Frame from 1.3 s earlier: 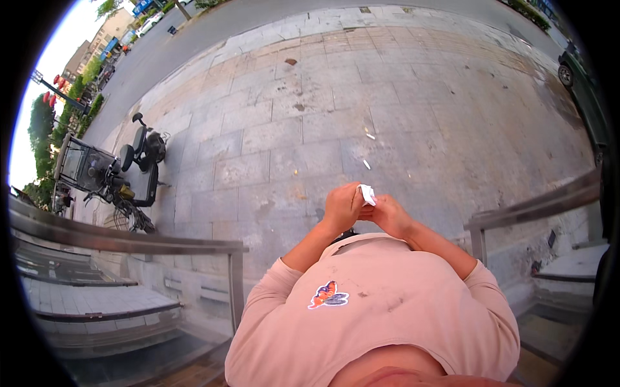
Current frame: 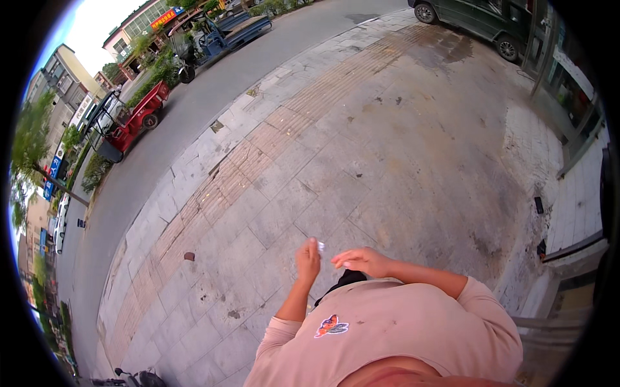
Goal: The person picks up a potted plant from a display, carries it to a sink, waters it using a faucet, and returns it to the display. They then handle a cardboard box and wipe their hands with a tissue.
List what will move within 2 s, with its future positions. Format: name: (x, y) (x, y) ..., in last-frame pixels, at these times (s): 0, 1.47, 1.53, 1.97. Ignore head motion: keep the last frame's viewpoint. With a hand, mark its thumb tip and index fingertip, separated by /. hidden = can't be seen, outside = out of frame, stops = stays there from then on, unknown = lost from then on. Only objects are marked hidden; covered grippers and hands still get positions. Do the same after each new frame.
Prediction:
left hand: (313, 241)/(317, 251) (447, 63)/(446, 64) (459, 58)/(458, 59) (479, 50)/(477, 51)
right hand: (345, 265)/(336, 265) (517, 107)/(516, 108) (520, 108)/(519, 108) (522, 79)/(521, 80)

